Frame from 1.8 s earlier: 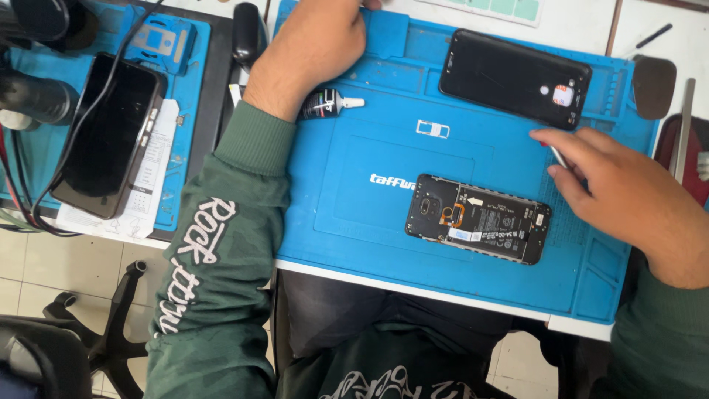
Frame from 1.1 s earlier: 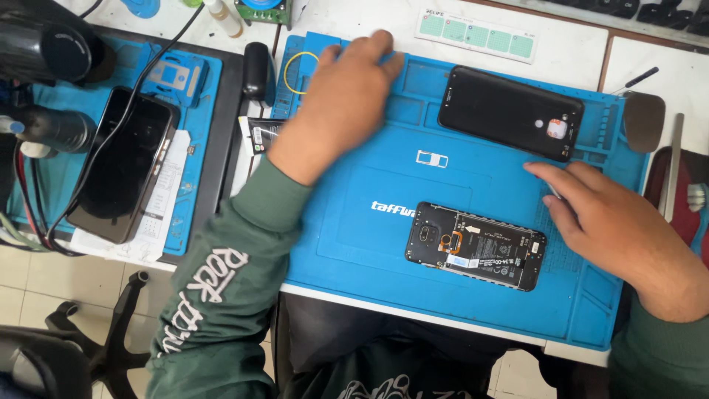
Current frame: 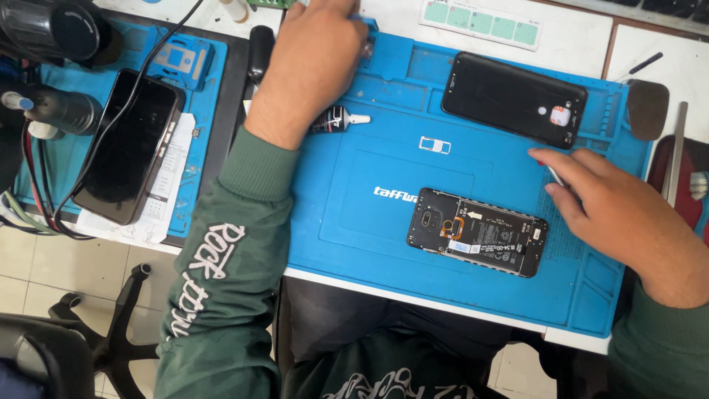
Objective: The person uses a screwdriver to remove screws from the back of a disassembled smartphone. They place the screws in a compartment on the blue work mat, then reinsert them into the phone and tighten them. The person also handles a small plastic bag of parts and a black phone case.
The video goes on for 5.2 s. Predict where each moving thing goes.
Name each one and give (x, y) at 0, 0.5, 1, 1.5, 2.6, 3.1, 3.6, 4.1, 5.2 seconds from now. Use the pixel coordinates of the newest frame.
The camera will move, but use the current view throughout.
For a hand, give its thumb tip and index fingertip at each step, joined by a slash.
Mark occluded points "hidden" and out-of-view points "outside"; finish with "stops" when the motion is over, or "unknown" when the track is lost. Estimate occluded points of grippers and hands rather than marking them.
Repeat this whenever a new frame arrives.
silver screwdriver with red cap: (556, 176) (556, 176) hidden hidden (569, 190) (589, 167) (617, 161) (610, 156) (571, 146)
small clear plastic bag of parts: (367, 48) (383, 60) (492, 158) (489, 163) (498, 153) (500, 169) (499, 168) (455, 142) (416, 129)
left hand: (359, 40)/(351, 39) (375, 45)/(374, 46) (489, 156)/(491, 158) (482, 166)/(481, 151) (491, 172)/(507, 141) (491, 192)/(510, 156) (492, 190)/(508, 148) (434, 155)/(448, 130) (465, 166)/(476, 165)
right hand: (547, 191)/(540, 155) (552, 179)/(554, 149) (500, 165)/(498, 152) (491, 163)/(507, 162) (558, 195)/(566, 168) (548, 176)/(578, 166) (589, 170)/(614, 162) (584, 162)/(606, 154) (549, 151)/(569, 143)

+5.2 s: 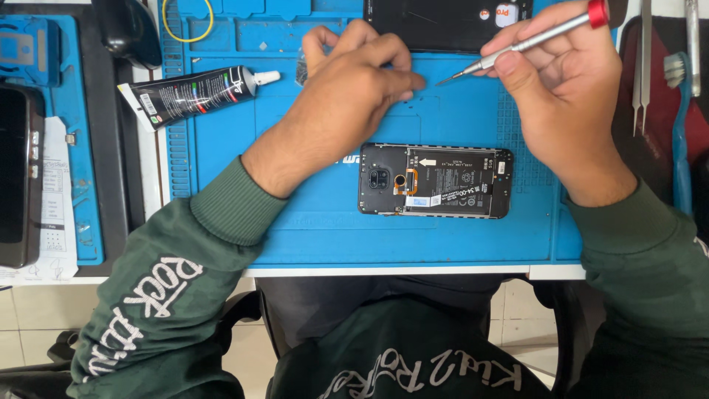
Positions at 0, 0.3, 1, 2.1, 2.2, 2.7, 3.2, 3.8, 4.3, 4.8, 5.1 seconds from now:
silver screwdriver with red cap: (530, 43) (533, 41) (562, 47) (464, 87) (466, 81) (465, 91) (417, 125) (419, 135) (387, 137) (512, 47) (508, 50)
left hand: (408, 96)/(420, 93) (403, 103)/(407, 94) (391, 100)/(381, 85) (381, 135)/(364, 108) (382, 135)/(365, 109) (384, 135)/(364, 110) (372, 153)/(383, 128) (353, 75)/(360, 59) (388, 92)/(387, 81) (378, 84)/(380, 80) (383, 102)/(378, 99)
right hand: (503, 55)/(527, 39) (507, 52)/(529, 38) (529, 57)/(561, 46) (428, 109)/(514, 19) (429, 106)/(513, 12) (422, 114)/(503, 30) (404, 147)/(429, 88) (422, 146)/(427, 120) (385, 145)/(377, 108) (536, 43)/(526, 39) (526, 61)/(530, 44)

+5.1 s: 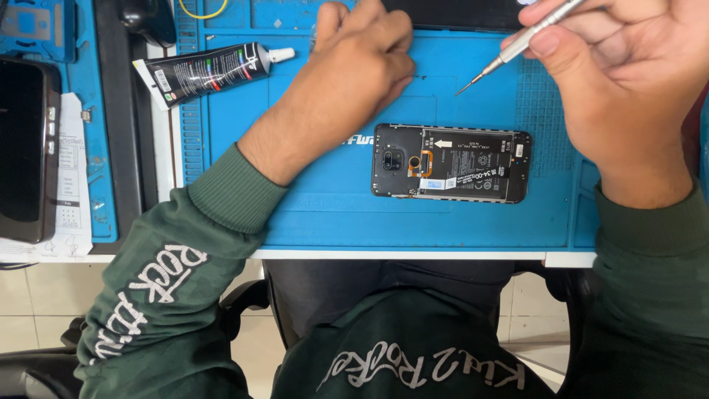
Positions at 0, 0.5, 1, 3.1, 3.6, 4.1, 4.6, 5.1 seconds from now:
silver screwdriver with red cap: (537, 28) (543, 31) (544, 50) (405, 115) (402, 116) (401, 114) (408, 109) (556, 31)
left hand: (403, 84)/(397, 81) (415, 73)/(413, 47) (423, 112)/(424, 58) (369, 46)/(373, 32) (405, 90)/(403, 76) (400, 73)/(398, 61) (389, 48)/(375, 39) (396, 56)/(380, 78)
right hand: (555, 40)/(561, 22) (545, 44)/outside (522, 70)/outside (392, 122)/(386, 90) (387, 113)/(392, 97) (395, 119)/(382, 80) (399, 119)/(401, 72) (507, 56)/outside

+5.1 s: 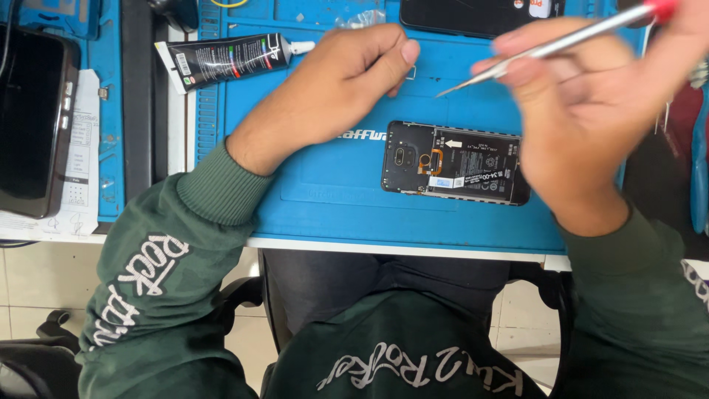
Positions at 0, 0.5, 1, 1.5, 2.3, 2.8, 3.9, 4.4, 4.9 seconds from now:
silver screwdriver with red cap: (559, 44) (576, 57) (573, 62) (572, 62) (558, 62) (520, 88) (529, 92) (545, 96) (543, 92)
left hand: (407, 61)/(390, 82) (428, 97)/(424, 121) (428, 89)/(422, 125) (429, 87)/(424, 119) (435, 114)/(432, 119) (419, 142)/(418, 130) (426, 145)/(437, 105) (428, 142)/(439, 101) (429, 138)/(432, 102)
right hand: (513, 66)/outside (531, 68)/(676, 6) (525, 72)/(687, 7) (525, 74)/(686, 12) (500, 81)/outside (472, 106)/(582, 28) (477, 109)/(575, 24) (485, 111)/(618, 19) (485, 107)/(611, 25)

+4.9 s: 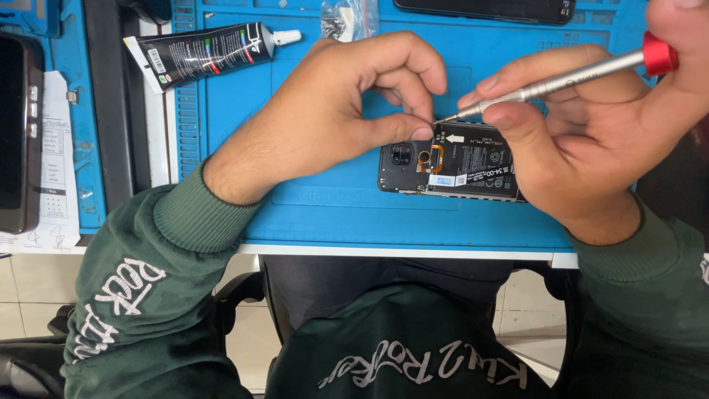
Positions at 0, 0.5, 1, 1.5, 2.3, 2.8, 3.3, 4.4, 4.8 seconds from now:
silver screwdriver with red cap: (559, 82) (472, 128) (455, 143) (447, 177) (433, 163) (427, 175) (620, 42) hidden hidden
small clear plastic bag of parts: (348, 21) (348, 21) (348, 21) (348, 21) (373, 36) (364, 28) (356, 21) stops
left hand: (428, 133)/(431, 93) (412, 170)/(436, 134) (400, 161)/(432, 138) (380, 97)/(414, 82) (344, 11)/(365, 25) unknown
right hand: (492, 97)/(648, 1) (438, 148)/(493, 72) (426, 167)/(461, 99) (425, 174)/(415, 150) (414, 179)/(405, 163) (433, 163)/(416, 161) (580, 63)/(591, 2) (434, 61)/(445, 51) (428, 58)/(446, 48)

